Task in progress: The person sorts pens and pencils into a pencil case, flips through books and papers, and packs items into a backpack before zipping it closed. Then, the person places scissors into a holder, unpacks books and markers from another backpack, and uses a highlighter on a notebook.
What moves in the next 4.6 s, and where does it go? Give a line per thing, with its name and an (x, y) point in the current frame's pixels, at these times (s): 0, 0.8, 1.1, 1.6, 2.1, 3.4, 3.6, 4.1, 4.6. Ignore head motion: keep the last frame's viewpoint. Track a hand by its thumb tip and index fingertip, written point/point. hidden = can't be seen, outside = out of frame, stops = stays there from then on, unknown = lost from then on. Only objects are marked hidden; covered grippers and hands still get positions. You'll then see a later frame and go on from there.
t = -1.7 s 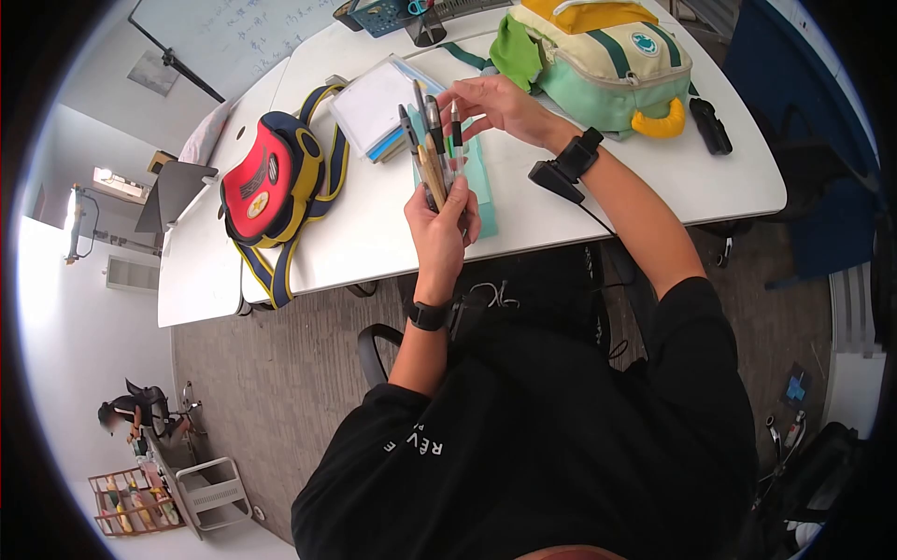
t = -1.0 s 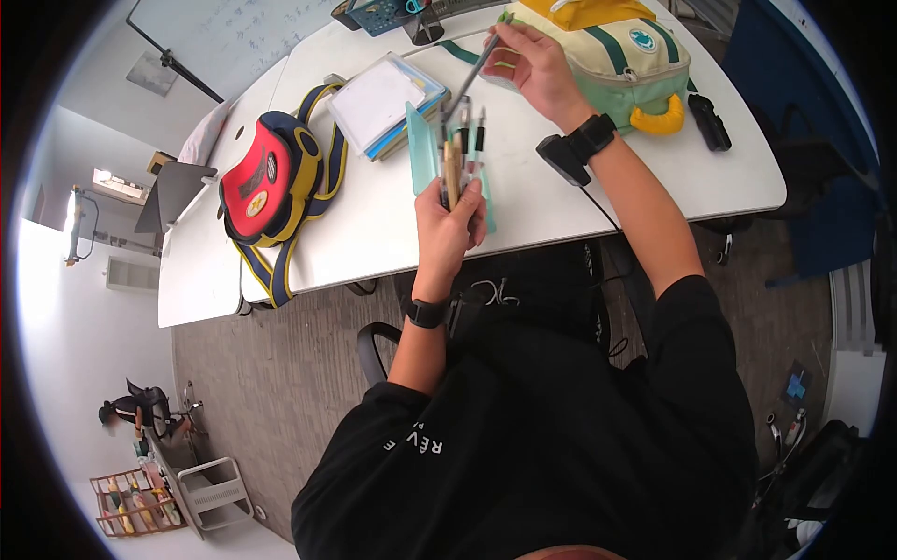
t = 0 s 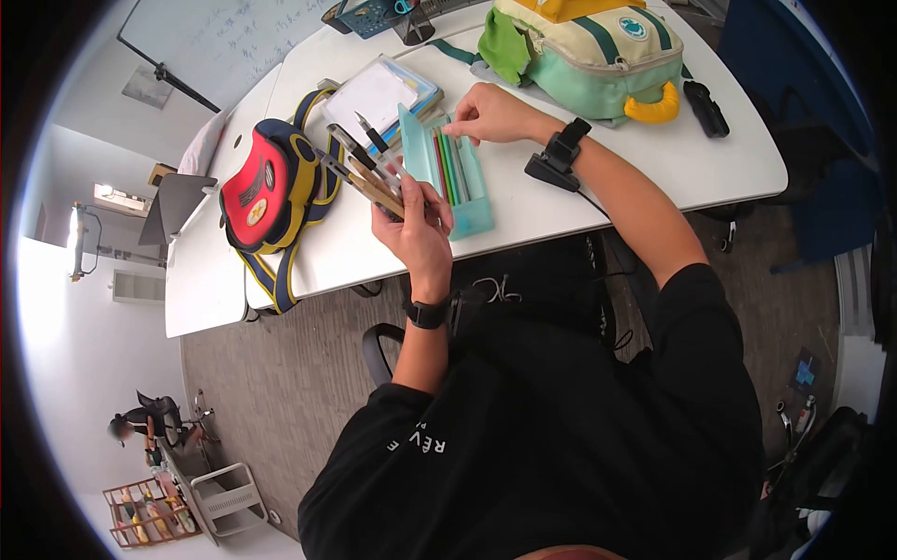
clear pen with black grip: (380, 144) (389, 142) (402, 142) stops
black and white marker pen: (356, 150) (367, 147) (384, 148) stops
gray and black pen: (341, 169) (350, 167) (370, 171) stops
tan wooden pen: (374, 182) (385, 179) (405, 183) stops
tan wooden pen: (376, 196) (387, 193) (404, 196) stops
left hand: (404, 175)/(402, 162) (414, 174)/(411, 160) (431, 177)/(422, 163) stops
right hand: (448, 132)/(465, 138) (460, 155)/(467, 150) (453, 148)/(467, 144) (454, 156)/(467, 152) (450, 154)/(467, 147) (460, 153)/(440, 139) (462, 150)/(442, 132) stops

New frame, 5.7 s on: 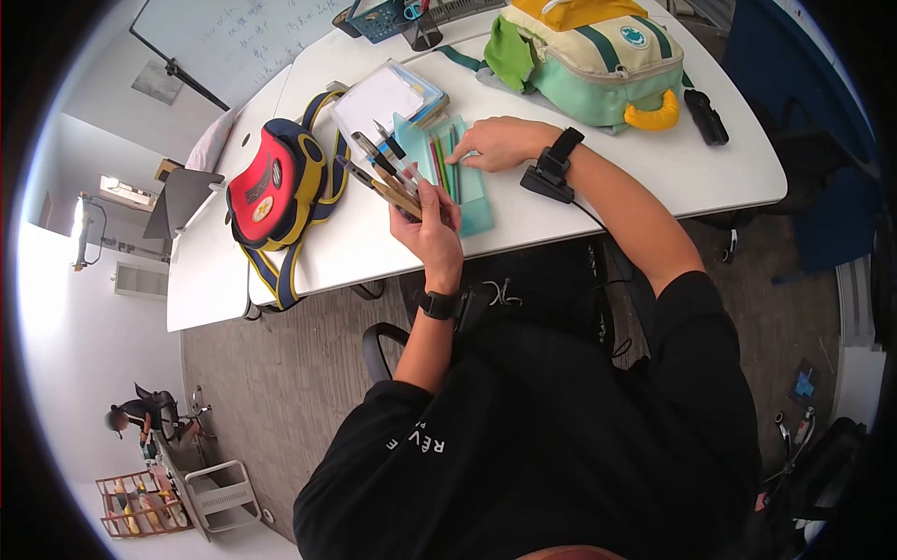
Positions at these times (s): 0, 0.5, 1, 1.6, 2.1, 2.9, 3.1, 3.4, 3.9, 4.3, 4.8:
white pen with black grip: hidden hidden hidden hidden hidden hidden hidden hidden (447, 154) (447, 152) (470, 80)
clear pen with black grip: (397, 150) (400, 149) (402, 150) (429, 142) (455, 141) (459, 144) (460, 145) (456, 143) (455, 142) (456, 144) (432, 141)
black and white marker pen: (378, 158) (382, 155) (387, 154) (413, 140) (430, 137) (433, 137) (435, 138) (430, 140) (427, 139) (429, 138) (403, 145)
gray and black pen: (363, 176) (368, 174) (372, 173) (391, 153) (413, 147) (416, 147) (417, 148) (413, 148) (412, 147) (414, 146) (386, 152)
tan wooden pen: (397, 189) (402, 188) (404, 185) (419, 172) (435, 169) (436, 168) (436, 169) (434, 170) (432, 169) (432, 169) (413, 176)
tan wooden pen: (397, 199) (399, 196) (402, 196) (418, 185) (428, 180) (430, 179) (431, 180) (430, 180) (428, 179) (428, 178) (411, 183)
left hand: (425, 179)/(417, 166) (427, 178)/(420, 165) (428, 177)/(422, 167) (444, 175)/(440, 166) (454, 176)/(464, 174) (457, 177)/(467, 163) (460, 178)/(469, 165) (457, 176)/(463, 177) (456, 174)/(463, 174) (457, 175)/(464, 169) (440, 175)/(441, 160)
right hand: (470, 164)/(451, 162) (469, 146)/(465, 140) (471, 158)/(474, 150) (437, 128)/(433, 122) (441, 131)/(434, 134) (441, 119)/(437, 125) (441, 115)/(437, 123) (440, 132)/(437, 137) (442, 137)/(435, 137) (442, 135)/(435, 135) (482, 60)/(479, 67)

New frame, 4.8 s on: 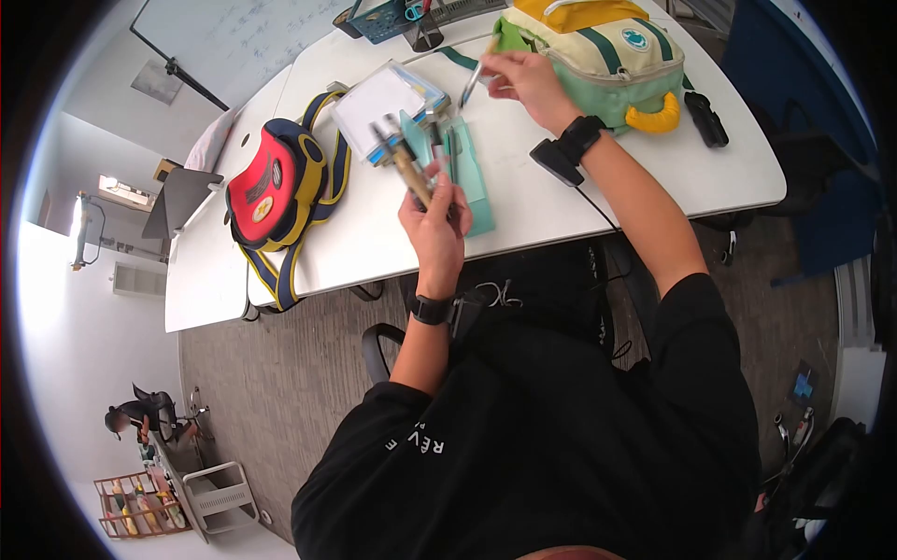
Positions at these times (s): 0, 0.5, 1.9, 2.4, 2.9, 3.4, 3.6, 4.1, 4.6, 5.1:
white pen with black grip: (472, 81) (458, 168) (462, 169) (462, 169) (462, 169) hidden hidden hidden hidden hidden
clear pen with black grip: (436, 141) (410, 143) (455, 108) (471, 167) stops
black and white marker pen: (405, 146) (380, 156) (379, 158) (383, 156) (403, 148) (436, 142) (439, 129) (456, 126) (458, 160) (460, 161)
gray and black pen: (388, 153) (372, 171) (369, 175) (370, 170) (387, 159) (422, 150) (422, 152) (381, 160) stops
tan wooden pen: (415, 176) (400, 187) (399, 189) (399, 187) (417, 180) (440, 173) (439, 171) (410, 180) stops
tan wooden pen: (413, 183) (397, 192) (396, 193) (398, 192) (414, 187) (438, 183) (438, 181) (409, 186) stops
left hand: (442, 176)/(444, 160) (425, 176)/(423, 161) (424, 178)/(427, 169) (427, 178)/(429, 169) (443, 177)/(445, 166) (465, 177)/(468, 168) (465, 177)/(469, 166) (437, 173)/(443, 167) stops
right hand: (484, 61)/(481, 68) (456, 136)/(471, 144) (453, 105)/(456, 100) (460, 138)/(479, 140) (454, 143)/(464, 141) (439, 139)/(434, 143) (440, 127)/(436, 131) (448, 113)/(465, 115) (461, 149)/(480, 144) (461, 167)/(450, 163)

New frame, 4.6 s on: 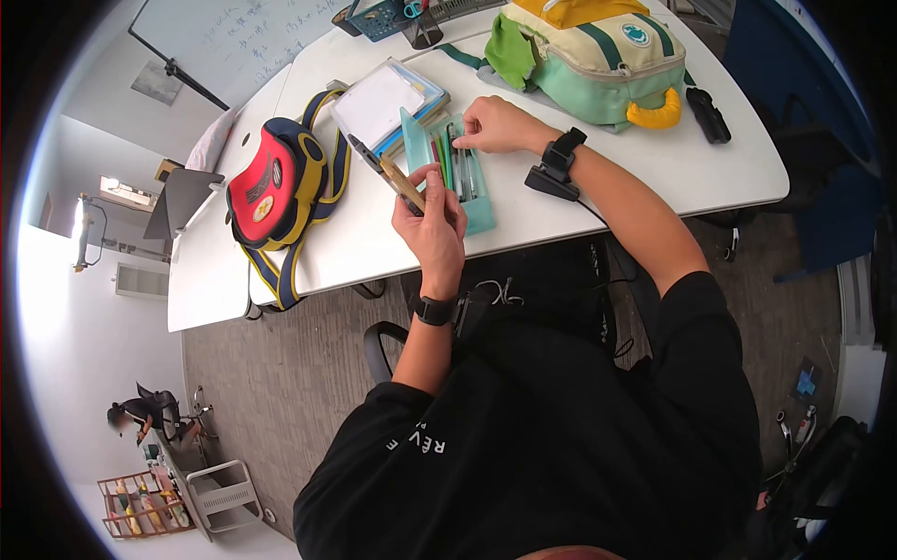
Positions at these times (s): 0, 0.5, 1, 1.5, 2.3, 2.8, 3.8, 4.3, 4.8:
gray and black pen: (374, 161) (373, 162) (373, 163) (378, 160) (438, 154) (448, 101) (460, 161) stops
tan wooden pen: (406, 182) (403, 182) (405, 183) (409, 180) (452, 170) (452, 172) (415, 179) (396, 183) (397, 182)
tan wooden pen: (404, 188) (403, 187) (403, 188) (407, 186) (452, 179) (451, 180) (412, 189) (393, 194) (395, 194)
left hand: (433, 173)/(436, 167) (431, 173)/(435, 168) (431, 174)/(435, 168) (436, 173)/(440, 167) (479, 181)/(482, 175) (479, 182)/(484, 177) unknown
right hand: (460, 147)/(480, 141) (460, 165)/(449, 160) (468, 164)/(449, 160) (467, 168)/(446, 162) (438, 134)/(430, 133) (452, 86)/(449, 95) (462, 149)/(474, 149) (463, 164)/(465, 163) (463, 157)/(465, 155)

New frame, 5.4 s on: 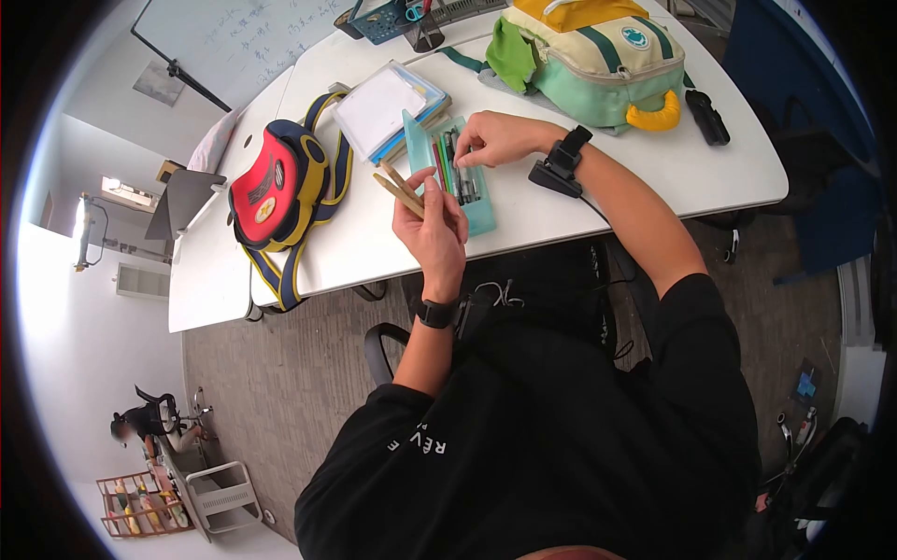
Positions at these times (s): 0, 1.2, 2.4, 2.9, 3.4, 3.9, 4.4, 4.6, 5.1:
tan wooden pen: (402, 183) (458, 121) (466, 166) (474, 172) stops
tan wooden pen: (399, 195) (417, 189) (399, 192) (398, 194) (425, 183) (447, 177) (458, 168) stops
left hand: (429, 179)/(433, 170) (450, 177)/(458, 168) (431, 176)/(434, 164) (429, 179)/(432, 166) (456, 178)/(463, 172) (476, 183)/(484, 181) (404, 187)/(410, 175) (394, 189)/(399, 178) (430, 180)/(417, 165)
right hand: (464, 165)/(467, 166) (461, 81)/(460, 88) (469, 157)/(471, 149) (467, 154)/(454, 152) (445, 146)/(439, 147) (449, 158)/(444, 160) (452, 135)/(459, 135) (454, 144)/(461, 139) (467, 177)/(478, 166)

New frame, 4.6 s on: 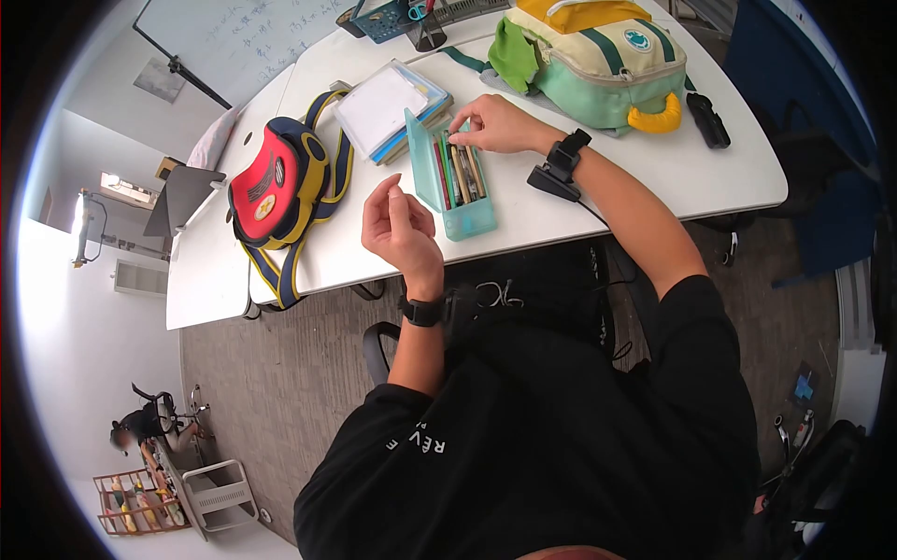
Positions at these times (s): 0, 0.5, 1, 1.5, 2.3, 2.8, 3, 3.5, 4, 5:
teal translucent pencil case: (457, 179) (460, 178) (459, 171) (451, 166) (470, 160) (484, 117) (481, 112) (451, 69) stops
red, navy and yellow backpack: (280, 182) (280, 182) (280, 182) (280, 182) (280, 182) (280, 182) (280, 182) (298, 190) (300, 192) (294, 202)
clear folder with white papers: (388, 106) (388, 106) (388, 106) (388, 106) (388, 106) (388, 106) (388, 106) (388, 106) (384, 105) (401, 91)
left hand: (396, 188)/(400, 176) (432, 179)/(418, 163) (490, 211)/(465, 166) (460, 222)/(463, 174) (473, 224)/(490, 169) (441, 161)/(423, 135) (307, 192)/(278, 166) (243, 190)/(247, 198) (247, 229)/(236, 211) (200, 219)/(203, 219)
right hand: (456, 143)/(462, 138) (468, 176)/(479, 166) (463, 117)/(476, 114) (471, 148)/(478, 124) (479, 129)/(482, 103) (461, 151)/(466, 109) (465, 175)/(458, 123) (471, 103)/(448, 84) (410, 100)/(431, 78) (442, 70)/(450, 69)

